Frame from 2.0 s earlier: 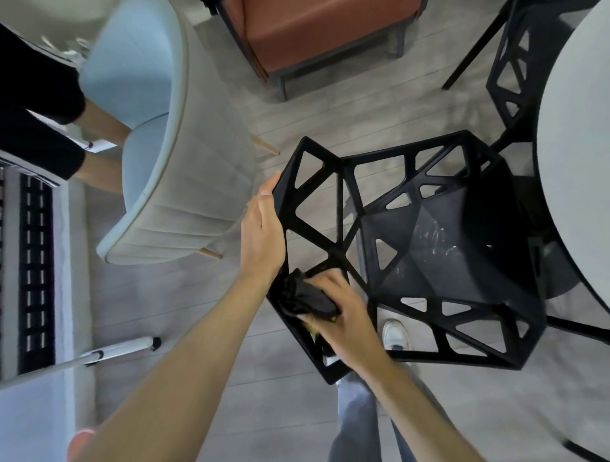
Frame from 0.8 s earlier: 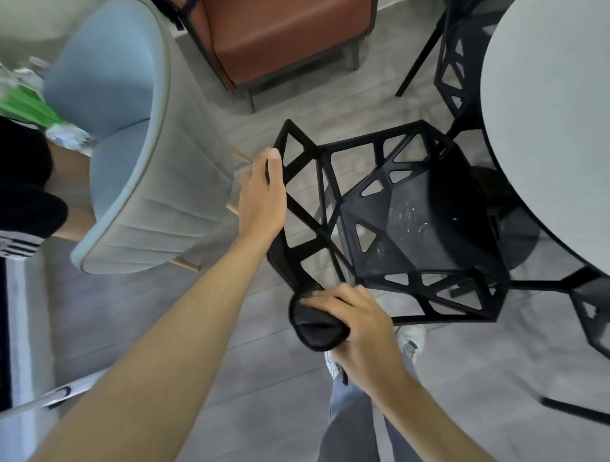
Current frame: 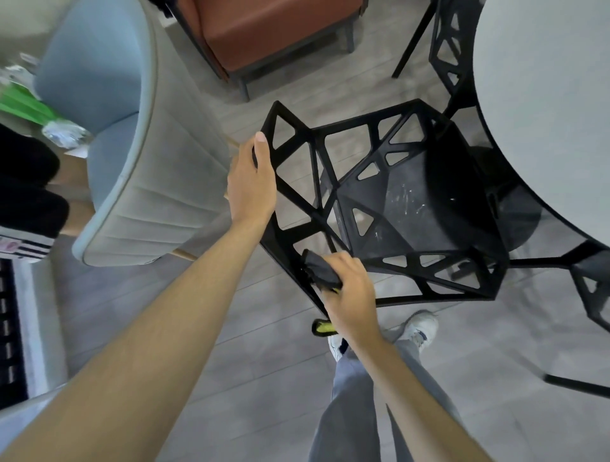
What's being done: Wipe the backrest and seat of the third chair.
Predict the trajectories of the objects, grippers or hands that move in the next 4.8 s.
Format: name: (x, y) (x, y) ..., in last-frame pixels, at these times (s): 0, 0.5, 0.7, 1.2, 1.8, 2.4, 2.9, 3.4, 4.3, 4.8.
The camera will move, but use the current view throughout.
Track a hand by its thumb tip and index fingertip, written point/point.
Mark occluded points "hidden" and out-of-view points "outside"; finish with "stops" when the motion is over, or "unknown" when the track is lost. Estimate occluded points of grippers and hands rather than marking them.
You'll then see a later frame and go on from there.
black and yellow cleaning cloth: (321, 274) (320, 265) (331, 270) (303, 242) (347, 310) (334, 257) (338, 253) (329, 236) (318, 148) (319, 142)
black geometric cut-out chair: (381, 208) (382, 208) (383, 207) (384, 209) (384, 211) (375, 204) (376, 195) (376, 181) (379, 167) (380, 158)
left hand: (257, 134)/(268, 145) (260, 138)/(268, 152) (261, 139)/(268, 158) (261, 140)/(268, 163) (262, 141)/(268, 162) (268, 137)/(265, 133) (300, 100)/(280, 99) (295, 102)/(282, 92) (298, 105)/(280, 95) (298, 105)/(279, 92)
right hand: (323, 277)/(313, 267) (314, 270)/(310, 257) (326, 278)/(324, 264) (296, 247)/(301, 241) (345, 292)/(353, 296) (327, 244)/(332, 240) (335, 248)/(339, 245) (327, 228)/(330, 222) (316, 145)/(319, 137) (316, 139)/(319, 128)

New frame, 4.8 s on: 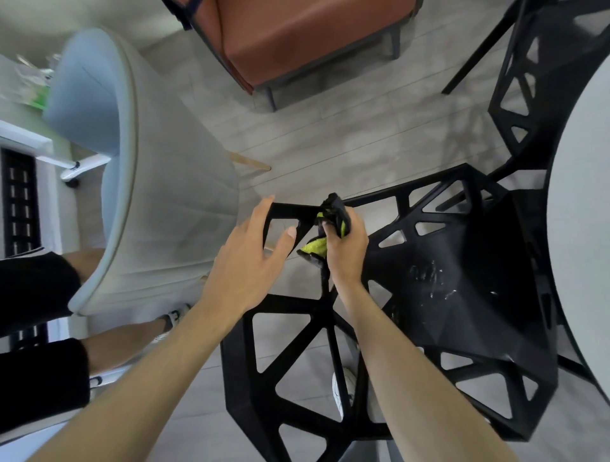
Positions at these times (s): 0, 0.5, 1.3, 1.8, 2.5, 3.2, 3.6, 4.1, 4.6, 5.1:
black and yellow cleaning cloth: (328, 227) (337, 244) (351, 272) (345, 311) (367, 399) (425, 399) (428, 409) (383, 418) (359, 374) (319, 311)
black geometric cut-out chair: (393, 305) (387, 299) (381, 296) (380, 312) (365, 404) (364, 338) (350, 327) (329, 340) (330, 380) (334, 347)
left hand: (293, 225)/(275, 192) (293, 226)/(273, 192) (289, 229)/(272, 195) (291, 227)/(269, 187) (250, 375)/(223, 338) (232, 334)/(209, 301) (221, 290)/(193, 251) (198, 297)/(161, 254) (189, 364)/(148, 349) (189, 380)/(165, 346)
right hand: (326, 221)/(330, 211) (337, 240)/(339, 233) (355, 264)/(354, 253) (346, 315)/(338, 299) (367, 396)/(364, 384) (435, 406)/(432, 381) (434, 411)/(439, 392) (387, 413)/(389, 398) (364, 367)/(354, 356) (312, 304)/(306, 302)

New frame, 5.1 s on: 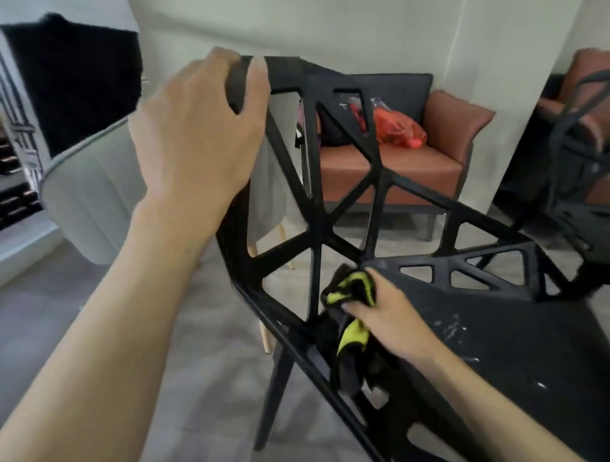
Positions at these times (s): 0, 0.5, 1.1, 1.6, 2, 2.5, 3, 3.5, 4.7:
black and yellow cleaning cloth: (349, 314) (299, 268) (334, 305) (327, 280) (333, 247) (337, 266) (286, 298) (278, 303) (303, 337)
black geometric cut-out chair: (400, 284) (390, 268) (394, 278) (394, 274) (402, 273) (401, 273) (393, 278) (387, 280) (394, 288)
left hand: (249, 54)/(232, 58) (248, 49)/outside (234, 42)/(212, 28) (231, 47)/(211, 38) (232, 56)/(212, 41) (231, 58)/(216, 51) (212, 57)/(213, 52) (187, 160)/(194, 124) (203, 170)/(192, 134)
right hand: (341, 300)/(339, 281) (304, 279)/(285, 250) (342, 305)/(335, 294) (330, 276)/(327, 269) (334, 242)/(326, 225) (344, 259)/(337, 246) (297, 294)/(269, 258) (286, 289)/(251, 258) (308, 321)/(273, 299)

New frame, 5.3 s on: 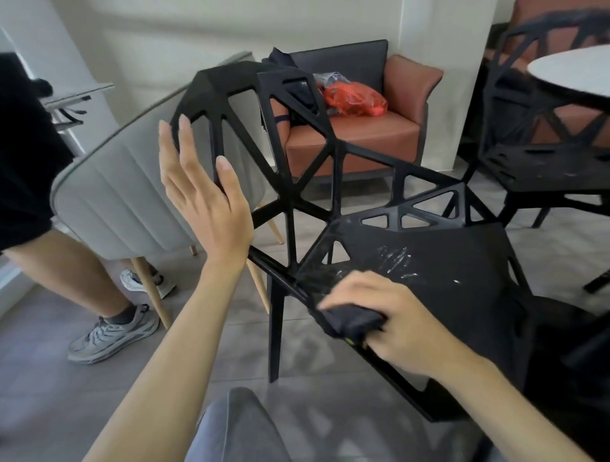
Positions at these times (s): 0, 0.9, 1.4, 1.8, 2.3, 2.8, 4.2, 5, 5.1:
black and yellow cleaning cloth: (349, 322) (388, 353) (400, 345) (341, 301) (368, 328) (311, 287) (366, 330) (448, 375) (478, 352)
left hand: (213, 157)/(178, 127) (315, 226)/(310, 217) (315, 225)/(310, 218) (297, 219)/(306, 191) (284, 200)/(275, 166) (301, 208)/(294, 177) (308, 208)/(311, 209) (339, 246)/(323, 243) (339, 246)/(324, 243)
right hand: (365, 323)/(323, 307) (394, 358)/(373, 342) (414, 354)/(378, 332) (344, 310)/(326, 298) (381, 331)/(359, 326) (312, 280)/(297, 269) (383, 347)/(362, 322) (446, 389)/(435, 352) (479, 359)/(467, 324)

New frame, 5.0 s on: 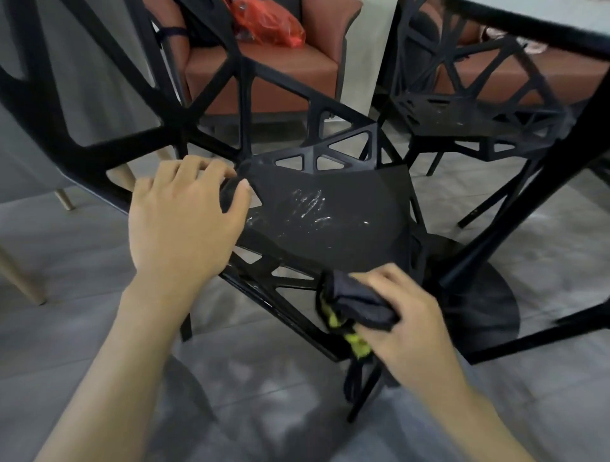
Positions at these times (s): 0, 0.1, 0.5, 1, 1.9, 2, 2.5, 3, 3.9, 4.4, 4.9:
black and yellow cleaning cloth: (353, 310) (381, 284) (368, 291) (355, 326) (298, 256) (275, 247) (245, 170) (235, 178) (265, 186) (288, 173) (290, 225)
left hand: (238, 182)/(220, 180) (238, 181)/(221, 180) (236, 182)/(221, 180) (233, 180)/(224, 181) (171, 109)/(183, 116) (171, 103)/(179, 128) (180, 129)/(177, 144) (178, 132)/(174, 142) (172, 125)/(171, 142) (180, 130)/(177, 143) (178, 129)/(175, 144)
right hand: (351, 323)/(342, 290) (381, 291)/(372, 259) (373, 301)/(360, 272) (354, 326)/(346, 312) (304, 265)/(299, 249) (289, 255)/(280, 233) (255, 169)/(252, 152) (248, 181)/(238, 158) (275, 187)/(268, 166) (300, 177)/(296, 155) (303, 225)/(290, 206)

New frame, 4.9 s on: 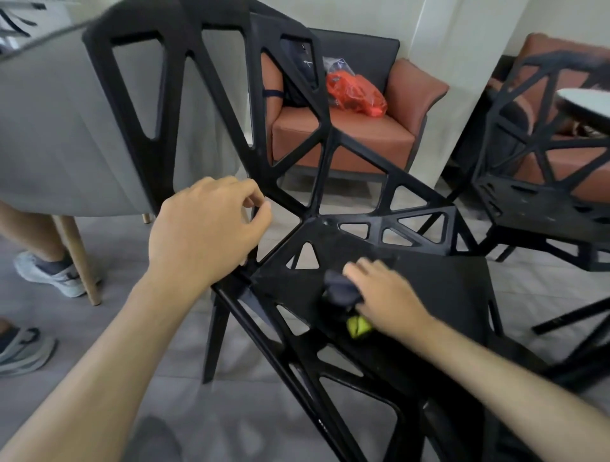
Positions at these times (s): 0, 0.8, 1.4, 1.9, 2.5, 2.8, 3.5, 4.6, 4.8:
black and yellow cleaning cloth: (345, 299) (420, 257) (423, 284) (427, 356) (473, 372) (492, 316) (485, 251) (457, 279) (455, 274)
left hand: (266, 195)/(258, 206) (344, 255)/(332, 262) (341, 262)/(330, 270) (337, 255)/(326, 271) (349, 266)/(332, 286) (355, 273)/(342, 286) (365, 290)/(348, 293) (360, 280)/(337, 284) (338, 263)/(332, 276)
right hand: (358, 301)/(349, 278) (430, 259)/(429, 243) (427, 286)/(431, 272) (443, 369)/(442, 336) (476, 381)/(490, 359) (492, 312)/(502, 305) (480, 250)/(488, 243) (469, 281)/(462, 261) (463, 278)/(467, 256)

